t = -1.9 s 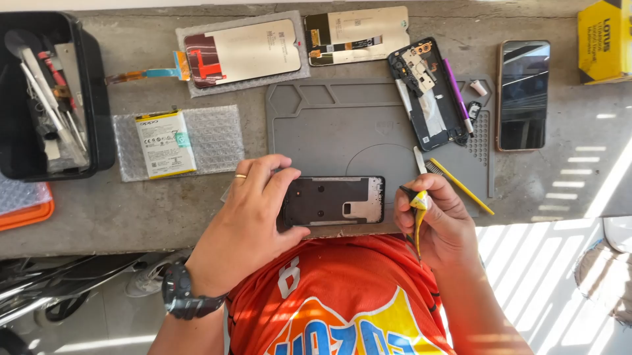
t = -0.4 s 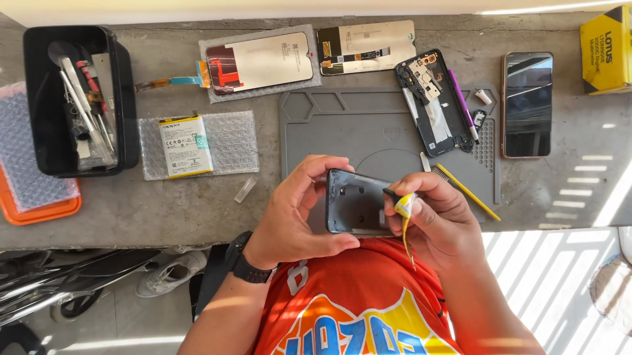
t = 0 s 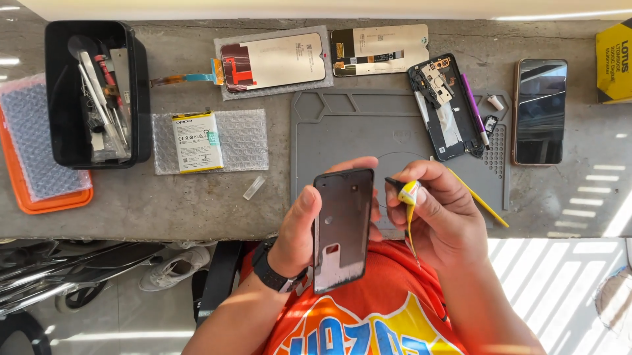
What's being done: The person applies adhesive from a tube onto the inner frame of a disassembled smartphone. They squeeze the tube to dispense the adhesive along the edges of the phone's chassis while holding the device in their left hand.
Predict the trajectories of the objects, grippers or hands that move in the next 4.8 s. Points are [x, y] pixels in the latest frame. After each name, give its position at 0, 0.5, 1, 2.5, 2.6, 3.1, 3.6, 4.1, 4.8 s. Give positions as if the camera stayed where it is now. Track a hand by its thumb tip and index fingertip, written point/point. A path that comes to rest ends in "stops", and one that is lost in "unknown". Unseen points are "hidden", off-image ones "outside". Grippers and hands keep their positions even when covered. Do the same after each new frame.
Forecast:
black phone chassis frame: [343, 229] [360, 236] [365, 240] [367, 238] [368, 238] [369, 235] [372, 235] stops
left hand: [311, 190]/[374, 163] [342, 199]/[388, 173] [362, 208]/[392, 177] [363, 211]/[393, 176] [366, 212]/[394, 176] stops
right hand: [415, 194]/[403, 180] [413, 202]/[404, 188] [415, 205]/[410, 192] [417, 204]/[412, 189] [417, 204]/[412, 189] [416, 203]/[411, 189] [417, 204]/[410, 191] stops

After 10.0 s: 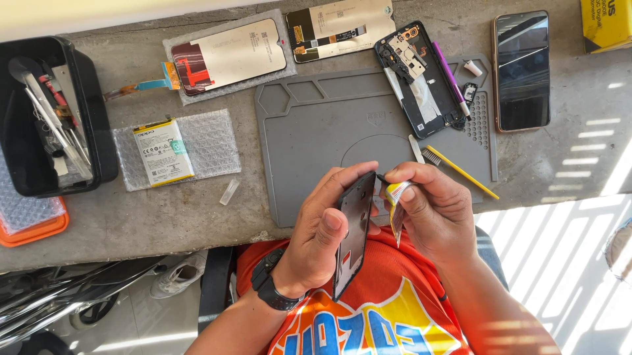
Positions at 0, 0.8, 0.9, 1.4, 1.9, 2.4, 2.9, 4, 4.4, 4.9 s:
left hand: [330, 216]/[375, 169] [329, 213]/[376, 169] [329, 215]/[376, 169] [334, 221]/[373, 169] [339, 221]/[374, 169] [340, 225]/[374, 169] [340, 224]/[376, 168] [341, 219]/[377, 168] stops

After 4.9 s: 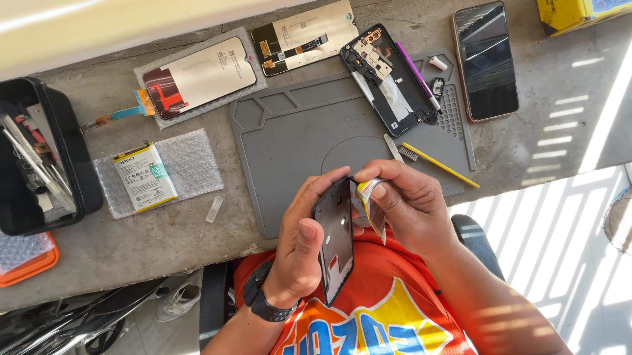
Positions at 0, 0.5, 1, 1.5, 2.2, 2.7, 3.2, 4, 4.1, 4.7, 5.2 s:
black phone chassis frame: [336, 238] [303, 231] [321, 221] [325, 215] [322, 219] [323, 219] [326, 217] [334, 218] stops
yellow T-7000 adhesive tube: [373, 206] [466, 229] [373, 207] [399, 217] [407, 228] [405, 234] [408, 223] [392, 226] [386, 227] [377, 219] [377, 219]
left hand: [306, 224]/[348, 173] [247, 184]/[317, 152] [279, 189]/[333, 158] [289, 184]/[337, 151] [289, 184]/[334, 154] [290, 185]/[338, 153] [296, 187]/[340, 154] [307, 185]/[349, 155] [306, 183]/[347, 150] [312, 186]/[350, 152] [314, 187]/[350, 151]
right hand: [374, 187]/[361, 179] [466, 207]/[451, 197] [381, 186]/[370, 165] [400, 187]/[385, 167] [414, 195]/[401, 174] [405, 199]/[390, 181] [402, 191]/[386, 174] [396, 193]/[382, 179] [396, 191]/[381, 179] [385, 185]/[371, 175] [386, 186]/[372, 175]

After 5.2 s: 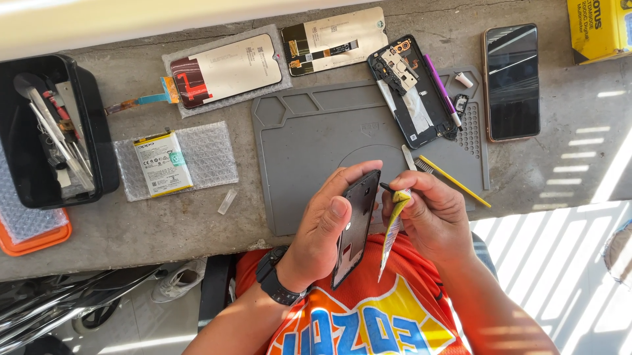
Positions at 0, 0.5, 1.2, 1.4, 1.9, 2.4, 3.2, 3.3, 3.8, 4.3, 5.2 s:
black phone chassis frame: [355, 228] [355, 227] [353, 223] [354, 223] [352, 222] [350, 221] [348, 222] [347, 221] [348, 220] [337, 204] [340, 203]
yellow T-7000 adhesive tube: [392, 230] [390, 229] [386, 229] [384, 227] [381, 225] [378, 228] [375, 231] [375, 231] [375, 229] [384, 226] [374, 216]
left hand: [338, 195]/[374, 162] [341, 194]/[376, 161] [346, 204]/[372, 157] [352, 208]/[373, 159] [350, 212]/[368, 159] [350, 213]/[367, 158] [345, 213]/[363, 158] [344, 211]/[362, 158] [344, 209]/[361, 157] [323, 174]/[345, 167] [346, 185]/[352, 163]
right hand: [405, 199]/[392, 186] [405, 199]/[393, 186] [404, 199]/[392, 187] [402, 197]/[392, 186] [398, 195]/[388, 183] [391, 197]/[382, 188] [387, 201]/[378, 191] [387, 201]/[378, 194] [387, 199]/[378, 190] [395, 195]/[384, 181] [391, 185]/[382, 170]

